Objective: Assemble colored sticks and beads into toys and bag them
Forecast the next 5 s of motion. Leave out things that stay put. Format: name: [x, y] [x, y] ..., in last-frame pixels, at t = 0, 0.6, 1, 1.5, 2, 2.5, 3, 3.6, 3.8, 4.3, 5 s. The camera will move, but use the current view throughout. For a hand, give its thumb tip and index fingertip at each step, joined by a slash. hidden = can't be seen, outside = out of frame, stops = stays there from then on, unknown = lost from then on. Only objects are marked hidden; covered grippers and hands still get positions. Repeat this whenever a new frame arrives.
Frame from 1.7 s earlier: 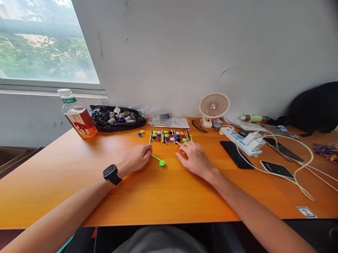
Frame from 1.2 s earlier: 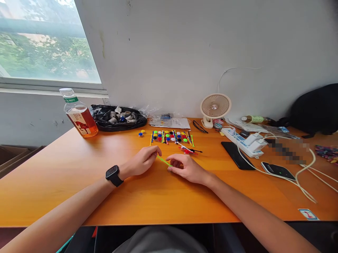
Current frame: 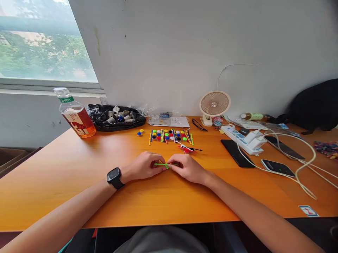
blue bead: [139, 134] [139, 134] [139, 134] [139, 134] [139, 134] [139, 134] [139, 134] [139, 134] [139, 136] [139, 142] [138, 141]
left hand: [165, 167]/[164, 167] [165, 164]/[167, 166] [165, 164]/[166, 167] [165, 166]/[167, 169] [166, 168]/[165, 169] [160, 152]/[160, 154] [159, 151]/[159, 155] [145, 143]/[145, 134] [146, 143]/[146, 137] [147, 141]/[144, 131] [150, 143]/[151, 138]
right hand: [169, 165]/[167, 167] [169, 164]/[167, 165] [169, 164]/[168, 166] [169, 164]/[169, 167] [169, 164]/[169, 167] [173, 151]/[173, 158] [172, 154]/[174, 162] [171, 155]/[174, 164] [171, 155]/[174, 164] [171, 157]/[173, 166] [171, 158]/[176, 167]

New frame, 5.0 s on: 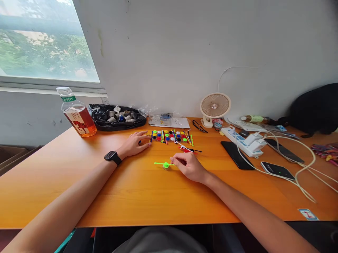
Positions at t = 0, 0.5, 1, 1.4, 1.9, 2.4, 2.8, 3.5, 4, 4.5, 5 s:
green stick: [165, 164] [161, 163] [176, 154] [182, 146] stops
green bead: [166, 165] [166, 164] [181, 157] [184, 153] [185, 151] [185, 151] [185, 151] [185, 151] hidden hidden hidden
yellow stick: [150, 138] [147, 139] [151, 147] [159, 159] [163, 170] [165, 171] [166, 173] [166, 152] [169, 163] [166, 163] [166, 165]
yellow bead: hidden hidden hidden [157, 157] [169, 165] stops
left hand: [151, 144]/[152, 139] [146, 141]/[149, 139] [150, 148]/[153, 148] [159, 159]/[162, 161] [162, 172]/[164, 165] [164, 175]/[164, 171] [166, 176]/[165, 174] [167, 158]/[162, 155] [172, 166]/[168, 165] [171, 169]/[169, 165] [170, 170]/[169, 168]
right hand: [171, 159]/[176, 168] [168, 174]/[163, 171] [179, 157]/[177, 159] [180, 154]/[179, 154] [174, 164]/[171, 166] [172, 164]/[170, 166] [172, 163]/[171, 165] [172, 165]/[173, 168] [174, 164]/[171, 159] [172, 164]/[171, 161] [171, 165]/[170, 162]

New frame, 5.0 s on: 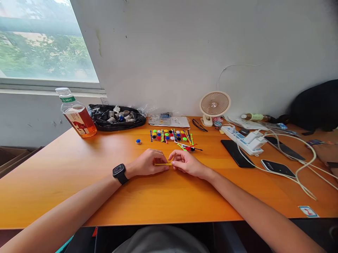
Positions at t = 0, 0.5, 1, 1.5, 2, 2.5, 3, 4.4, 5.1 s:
yellow stick: [165, 164] [165, 163] [168, 163] [168, 164] [166, 162] [165, 173] [165, 173] [167, 160] [164, 163]
yellow bead: [168, 165] [168, 165] [168, 165] [167, 165] [166, 166] [166, 173] [166, 173] [166, 161] [164, 164]
left hand: [170, 169]/[169, 167] [169, 169]/[168, 166] [168, 167]/[166, 169] [171, 167]/[169, 166] [169, 162]/[169, 162] [160, 144]/[160, 149] [150, 141]/[150, 139] [169, 165]/[169, 162] [148, 139]/[147, 135]
right hand: [171, 164]/[169, 161] [168, 164]/[170, 162] [167, 165]/[170, 164] [169, 158]/[172, 163] [168, 160]/[170, 164] [175, 146]/[176, 157] [167, 170]/[168, 164] [173, 152]/[173, 155] [175, 149]/[175, 154]

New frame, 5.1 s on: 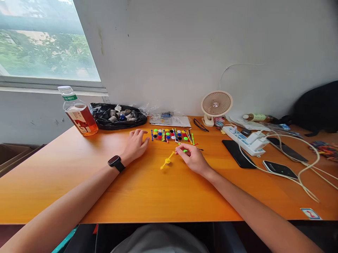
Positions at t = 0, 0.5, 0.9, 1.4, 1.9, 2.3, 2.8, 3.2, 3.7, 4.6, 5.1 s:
yellow stick: [167, 160] [167, 160] [167, 160] [167, 160] [163, 166] [169, 161] [175, 147] [181, 145] [185, 145] [193, 146] [193, 146]
yellow bead: [167, 161] [167, 161] [167, 161] [167, 161] [164, 165] hidden hidden hidden hidden [192, 148] [192, 148]
blue stick: [152, 135] [152, 135] [152, 135] [152, 135] [152, 135] [149, 137] [152, 143] [154, 148] [153, 146] [164, 147] [169, 153]
black stick-and-bead toy: [194, 148] [194, 148] [194, 148] [194, 148] [194, 148] [194, 148] [194, 148] [207, 151] [213, 152] [207, 151] [207, 151]
left hand: [149, 138]/[149, 135] [150, 143]/[149, 140] [150, 143]/[149, 140] [150, 143]/[150, 138] [150, 143]/[153, 138] [151, 143]/[151, 141] [147, 145]/[152, 144] [151, 146]/[155, 148] [166, 160]/[170, 154] [159, 149]/[159, 151] [167, 155]/[170, 154]
right hand: [176, 148]/[177, 154] [176, 147]/[175, 150] [183, 142]/[185, 152] [171, 163]/[168, 158] [168, 177]/[162, 165] [172, 163]/[164, 163] [178, 152]/[176, 153] [189, 151]/[184, 152] [190, 151]/[186, 150] [173, 162]/[168, 156] [174, 152]/[173, 153]

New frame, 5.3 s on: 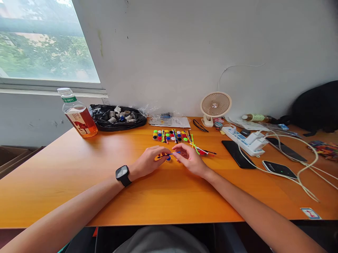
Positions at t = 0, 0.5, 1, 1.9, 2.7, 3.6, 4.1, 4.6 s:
green stick: [195, 148] [195, 148] [195, 148] [195, 148] hidden hidden [183, 160] [173, 164]
green bead: [197, 154] [197, 154] [197, 154] [197, 154] hidden hidden [182, 160] [173, 161]
yellow stick: [192, 146] [192, 146] [192, 146] [192, 146] hidden [176, 154] [173, 152] [172, 154]
yellow bead: [192, 149] [192, 149] [192, 149] [192, 149] hidden [175, 153] [174, 153] hidden
white stick-and-bead toy: [199, 148] [199, 148] [199, 148] [199, 148] hidden hidden [180, 153] [172, 152]
red stick-and-bead toy: [202, 153] [202, 153] [202, 153] [202, 153] hidden hidden [188, 159] [178, 161]
black stick-and-bead toy: [207, 152] [207, 152] [207, 152] [207, 152] hidden [207, 161] hidden hidden
left hand: [168, 157]/[171, 155] [166, 156]/[171, 157] [168, 159]/[170, 160] [169, 164]/[169, 162] [163, 149]/[165, 145] [164, 149]/[166, 147] [168, 160]/[172, 147] [169, 163]/[171, 158]
right hand: [173, 153]/[172, 151] [172, 154]/[172, 157] [173, 156]/[172, 159] [173, 157]/[173, 159] [185, 140]/[188, 148] [178, 155]/[173, 152] [187, 145]/[192, 148] [176, 153]/[174, 155]

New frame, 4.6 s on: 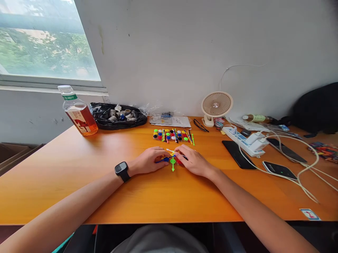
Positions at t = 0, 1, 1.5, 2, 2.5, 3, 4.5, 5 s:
green stick: [173, 164] [171, 165] [170, 163] [169, 162] [176, 166] [168, 168] stops
green bead: [173, 161] [173, 167] [172, 165] [172, 164] [173, 165] [171, 169] stops
yellow stick: [172, 154] [165, 161] hidden hidden hidden [164, 164] [161, 160] [161, 160]
blue stick: [164, 160] [165, 163] [163, 162] [162, 162] [163, 167] [161, 168] stops
blue bead: [166, 160] hidden hidden hidden hidden [162, 169] stops
white stick-and-bead toy: [172, 152] [172, 160] [170, 159] [172, 161] [172, 162] [171, 163] [166, 162] [166, 162]
red stick-and-bead toy: [178, 160] [181, 165] [181, 162] [181, 163] [180, 164] [180, 166] stops
clear plastic bag: [178, 115] [178, 115] [178, 115] [178, 115] [178, 115] [178, 115] [180, 111] [161, 131]
left hand: [169, 163]/[172, 158] [170, 168]/[170, 160] [169, 166]/[168, 154] [171, 165]/[167, 162] [169, 161]/[176, 157] [168, 179]/[176, 157] [167, 151]/[171, 141] [166, 125]/[164, 117]
right hand: [176, 153]/[174, 155] [172, 173]/[172, 158] [173, 167]/[171, 160] [172, 168]/[173, 162] [169, 170]/[165, 164] [172, 174]/[168, 162] [184, 114]/[183, 112] [171, 119]/[169, 115]

